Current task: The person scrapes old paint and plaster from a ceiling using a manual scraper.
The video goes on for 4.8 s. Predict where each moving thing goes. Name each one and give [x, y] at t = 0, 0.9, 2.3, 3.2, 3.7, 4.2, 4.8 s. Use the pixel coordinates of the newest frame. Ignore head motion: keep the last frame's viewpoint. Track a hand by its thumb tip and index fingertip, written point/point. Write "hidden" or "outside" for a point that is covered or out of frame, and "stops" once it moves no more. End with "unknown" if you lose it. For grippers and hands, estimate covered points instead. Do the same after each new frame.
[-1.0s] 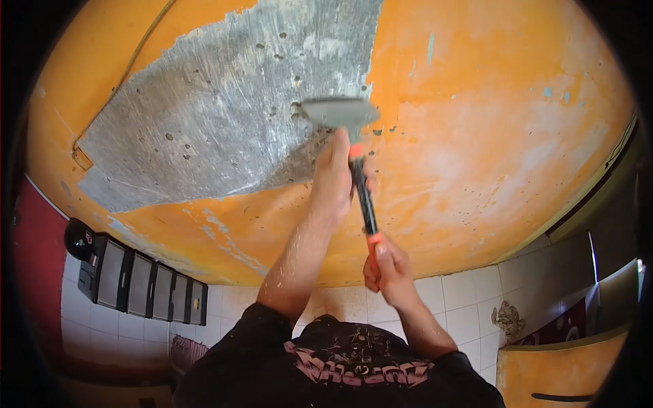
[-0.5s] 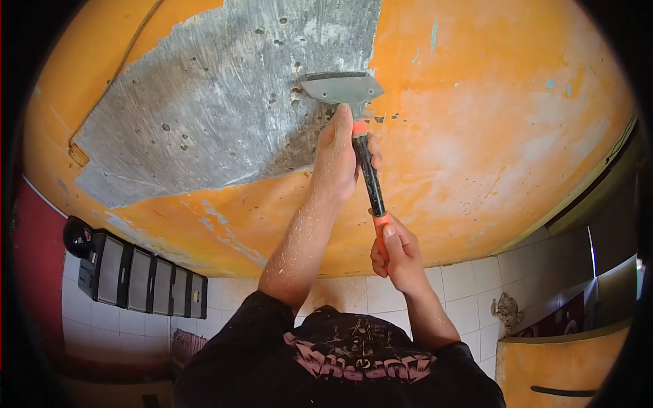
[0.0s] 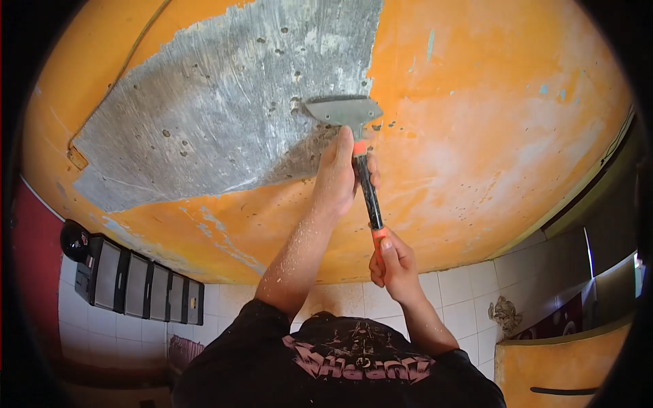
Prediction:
paint scraper with black and orange handle: [362, 168] [371, 152] [368, 139] [371, 118] [372, 106] [362, 147] [366, 137]
left hand: [341, 126]/[370, 135] [345, 110]/[375, 118] [345, 91]/[376, 103] [348, 64]/[379, 82] [347, 53]/[379, 70] [338, 101]/[368, 112] [341, 90]/[371, 101]
right hand: [384, 238]/[369, 230] [402, 233]/[383, 223] [395, 222]/[375, 213] [398, 209]/[376, 199] [400, 201]/[376, 190] [391, 227]/[368, 216] [391, 221]/[372, 210]

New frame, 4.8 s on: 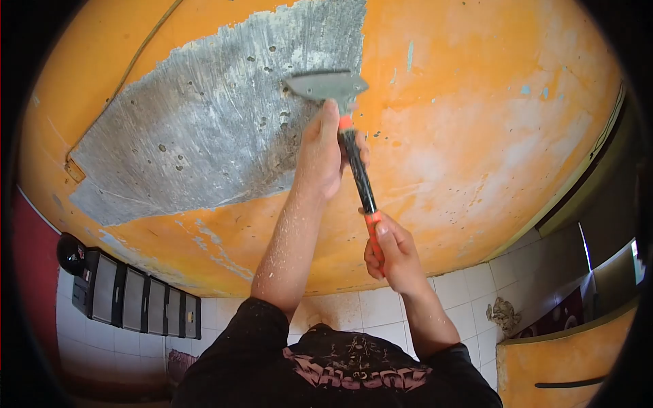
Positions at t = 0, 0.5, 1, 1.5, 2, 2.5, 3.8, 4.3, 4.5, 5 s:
paint scraper with black and orange handle: [351, 148] [353, 162] [349, 172] [353, 139] [352, 148] [357, 133] [359, 113] [354, 126] [364, 95] [363, 98]
left hand: [326, 104]/[355, 113] [329, 116]/[355, 125] [325, 126]/[358, 135] [325, 90]/[362, 99] [325, 94]/[364, 103] [329, 78]/[368, 89] [334, 55]/[372, 69] [333, 68]/[365, 87] [338, 36]/[376, 54] [335, 41]/[376, 58]
right hand: [379, 226]/[360, 217] [379, 233]/[361, 225] [369, 251]/[371, 226] [378, 237]/[386, 207] [376, 242]/[383, 212] [376, 235]/[383, 203] [378, 226]/[389, 191] [378, 232]/[384, 201] [384, 212]/[389, 181] [382, 212]/[391, 179]

